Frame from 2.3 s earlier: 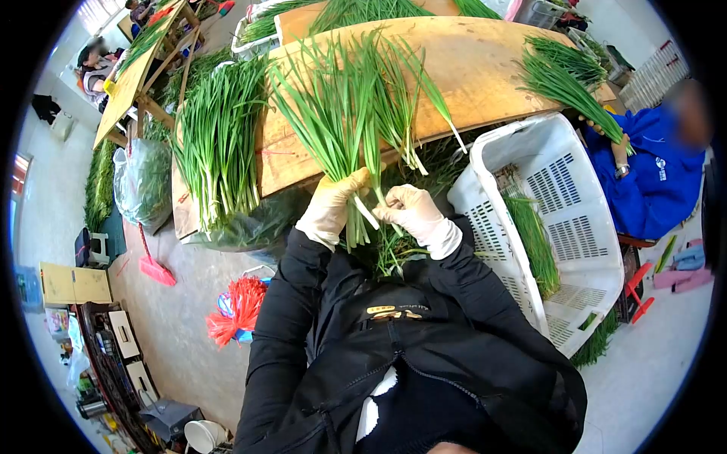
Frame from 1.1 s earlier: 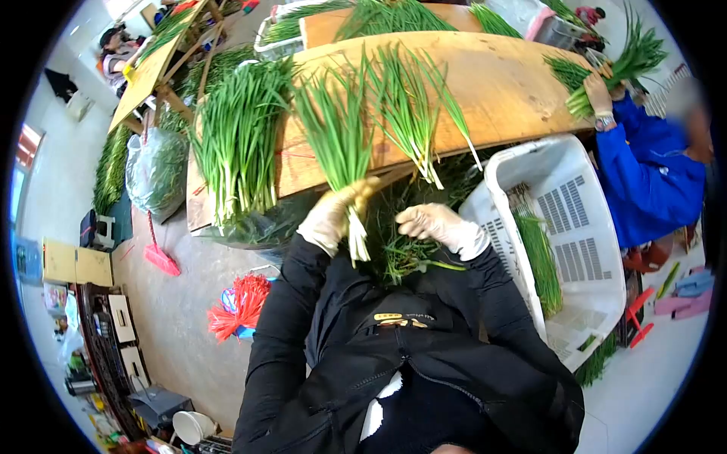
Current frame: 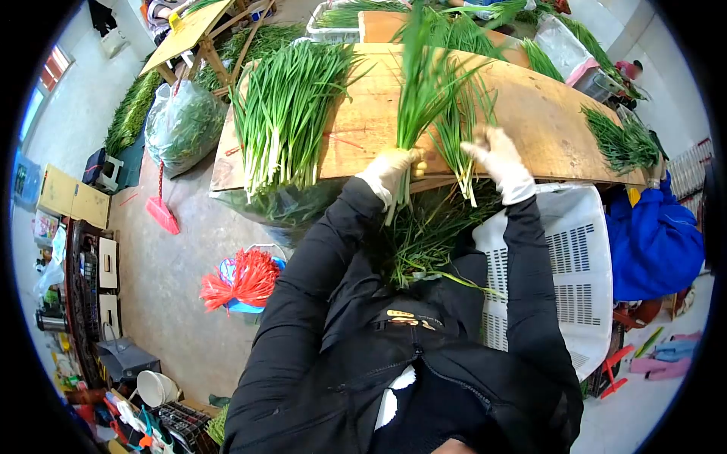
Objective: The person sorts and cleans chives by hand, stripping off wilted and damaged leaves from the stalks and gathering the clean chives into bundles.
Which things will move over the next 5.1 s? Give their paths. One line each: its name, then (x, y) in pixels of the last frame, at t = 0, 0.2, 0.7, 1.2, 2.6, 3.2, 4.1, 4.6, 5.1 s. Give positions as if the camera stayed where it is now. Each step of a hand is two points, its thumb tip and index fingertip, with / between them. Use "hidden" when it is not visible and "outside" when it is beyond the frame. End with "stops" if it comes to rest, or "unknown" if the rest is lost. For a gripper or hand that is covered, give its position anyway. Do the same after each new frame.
small bunch of trimmed chives: (416, 102) (402, 123) (395, 131) (404, 135) (389, 130) (399, 141) stops
small cluster of loose chive stalks: (459, 136) (460, 132) (471, 135) (479, 135) (486, 132) (481, 132) (476, 132) (469, 130) (467, 139)
left hand: (421, 144)/(423, 149) (420, 157)/(427, 162) (402, 161)/(414, 168) (422, 170)/(428, 173) (401, 158)/(411, 159) (416, 183)/(420, 175) (413, 169)/(420, 171) (415, 163)/(423, 164) (419, 174)/(422, 175)
right hand: (461, 149)/(479, 132) (459, 184)/(477, 172) (509, 170)/(511, 160) (457, 213)/(464, 187) (515, 178)/(509, 182) (470, 202)/(474, 205) (489, 174)/(503, 165) (463, 178)/(468, 176) (449, 198)/(447, 198)

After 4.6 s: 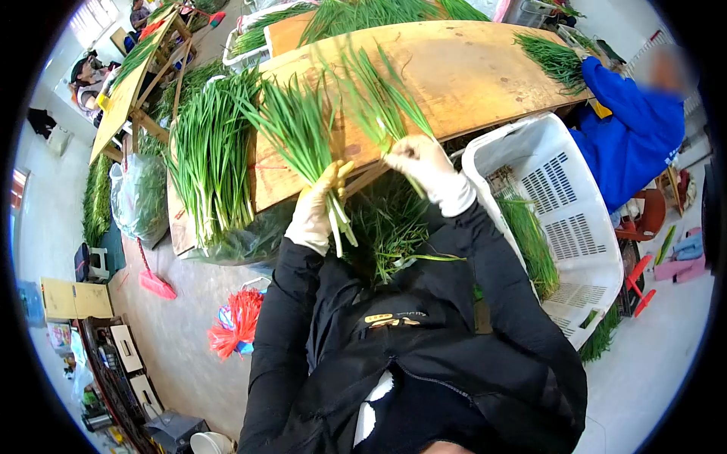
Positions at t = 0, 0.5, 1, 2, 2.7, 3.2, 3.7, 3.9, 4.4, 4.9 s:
small bunch of trimmed chives: (304, 142) (309, 145) (298, 145) (316, 148) (341, 140) (328, 157) (368, 281) (322, 281) (220, 103) (370, 145)
small cluster of loose chive stalks: (375, 111) (378, 120) (378, 120) (346, 182) hidden hidden hidden hidden hidden hidden
single chive stalk: (413, 111) (413, 111) (413, 111) (413, 111) (413, 111) (413, 111) (413, 111) (449, 103) (522, 30) (474, 153)
left hand: (329, 167)/(342, 164) (341, 175)/(345, 175) (327, 174)/(331, 176) (345, 180)/(348, 181) (365, 181)/(368, 178) (352, 201)/(353, 196) (307, 319)/(314, 306) (264, 323)/(268, 303) (230, 174)/(229, 168) (321, 198)/(324, 185)
right hand: (387, 162)/(394, 157) (380, 187)/(378, 188) (456, 263)/(466, 260) (428, 196)/(417, 197) (372, 202)/(376, 208) (387, 228)/(399, 233) (439, 156)/(457, 149) (447, 137)/(460, 124) (496, 75)/(494, 76) (459, 154)/(447, 152)

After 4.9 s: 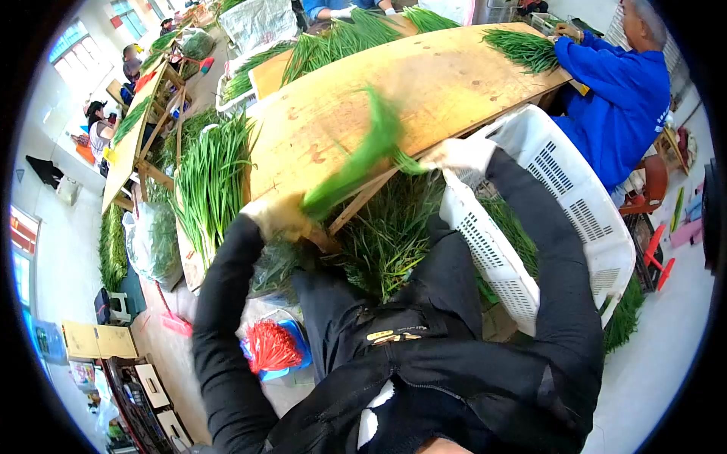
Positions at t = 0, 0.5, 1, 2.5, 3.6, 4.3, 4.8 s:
small bunch of trimmed chives: (346, 173) (235, 163) (335, 168) (350, 129) (248, 99) (348, 145) (328, 176)
single chive stalk: (409, 165) (454, 221) hidden hidden hidden hidden hidden
left hand: (308, 227)/(311, 215) (205, 242)/(214, 209) (359, 199)/(371, 194) (380, 233)/(372, 201) (312, 127)/(297, 112) (310, 165)/(306, 167) (342, 231)/(349, 224)
right hand: (435, 166)/(425, 166) (497, 204)/(495, 209) outside (326, 186)/(317, 161) (307, 173)/(305, 166) (344, 209)/(340, 215) (347, 275)/(345, 263)

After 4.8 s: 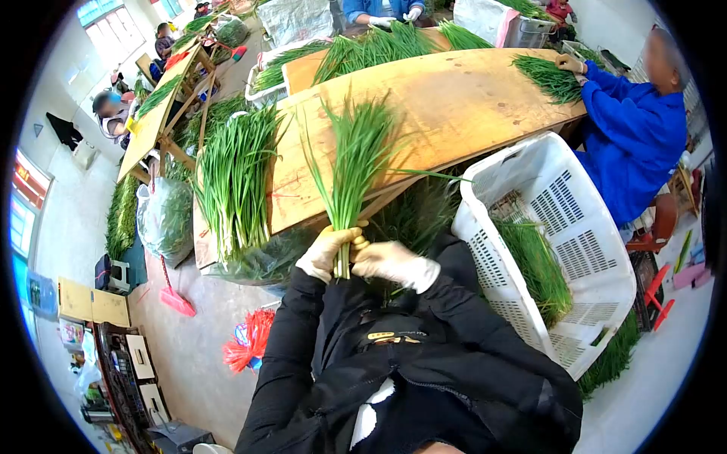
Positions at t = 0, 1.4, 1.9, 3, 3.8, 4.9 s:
small bunch of trimmed chives: (352, 176) (363, 206) (166, 195) hidden hidden hidden
large pile of clean chives: (239, 179) (239, 179) (239, 179) (237, 192) (241, 191) (253, 163)
left hand: (358, 229)/(366, 224) (359, 267)/(372, 264) (174, 213)/(150, 191) (234, 212)/(204, 183) (237, 210)/(208, 190) (174, 243)/(188, 233)
right hand: (357, 271)/(357, 261) (393, 159)/(356, 142) (128, 137)/(134, 132) (211, 140)/(222, 121) (224, 188)/(252, 164) (476, 193)/(476, 181)

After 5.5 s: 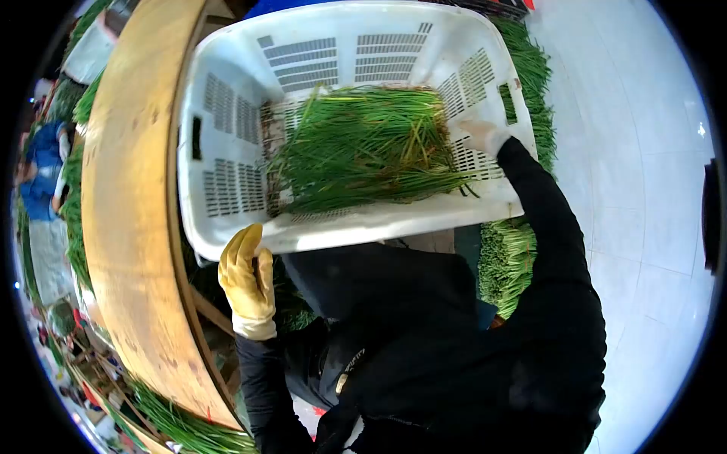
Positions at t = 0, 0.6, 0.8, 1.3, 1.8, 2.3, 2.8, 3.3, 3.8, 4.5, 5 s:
bunch of untrimmed chives with wilted leaves: (369, 134) (369, 134) (369, 134) (371, 124) (368, 142) (375, 129) (392, 128) (358, 157) (345, 162) (107, 310) (179, 310)
left hand: (261, 252)/(254, 233) (286, 193)/(285, 199) (285, 193)/(287, 199) (284, 198)/(285, 200) (284, 197)/(287, 201) (285, 201)/(285, 200) (440, 125)/(447, 146) (394, 158)/(397, 158) (384, 168)/(382, 173) (182, 376)/(178, 344) (212, 365)/(211, 337)
right hand: (464, 143)/(457, 123) (433, 116)/(416, 85) (436, 111)/(421, 94) (440, 103)/(434, 93) (441, 162)/(443, 141) (449, 137)/(451, 121) (443, 162)/(446, 157) (427, 141)/(412, 112) (407, 179)/(399, 169) (434, 189)/(417, 159) (165, 255)/(182, 252)

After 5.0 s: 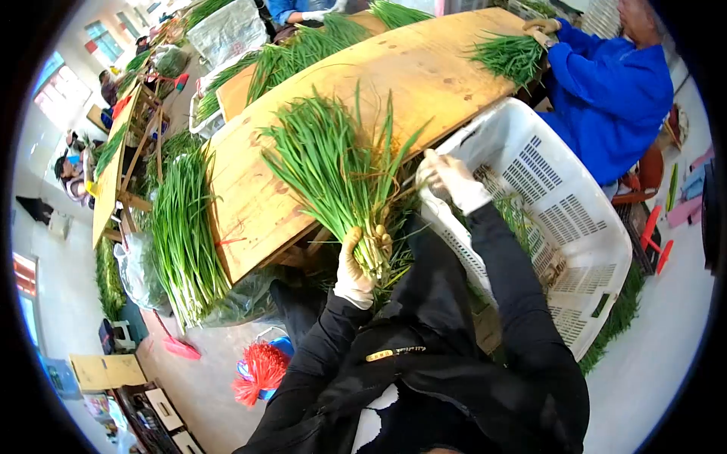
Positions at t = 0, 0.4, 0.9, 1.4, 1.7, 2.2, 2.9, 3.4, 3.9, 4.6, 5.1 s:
bunch of untrimmed chives with wilted leaves: (341, 182) (325, 191) (340, 188) (252, 78) (245, 109) (252, 111) (235, 92) (190, 175) (240, 258) (234, 316) (239, 328)
left hand: (353, 229)/(374, 219) (345, 256)/(362, 250) (339, 221)/(344, 210) (225, 104)/(230, 86) (225, 107)/(230, 91) (180, 53)/(202, 30) (241, 47)/(239, 40) (75, 161)/(101, 143) (128, 212)/(145, 191) (139, 318)/(143, 324) (141, 323)/(154, 325)
right hand: (426, 157)/(421, 168) (341, 215)/(336, 209) (343, 227)/(342, 209) (245, 120)/(247, 72) (245, 155)/(239, 83) (230, 89)/(225, 55) (269, 155)/(269, 77) (410, 250)/(414, 249) (278, 224)/(275, 205) (409, 296)/(408, 258) (419, 251)/(410, 252)

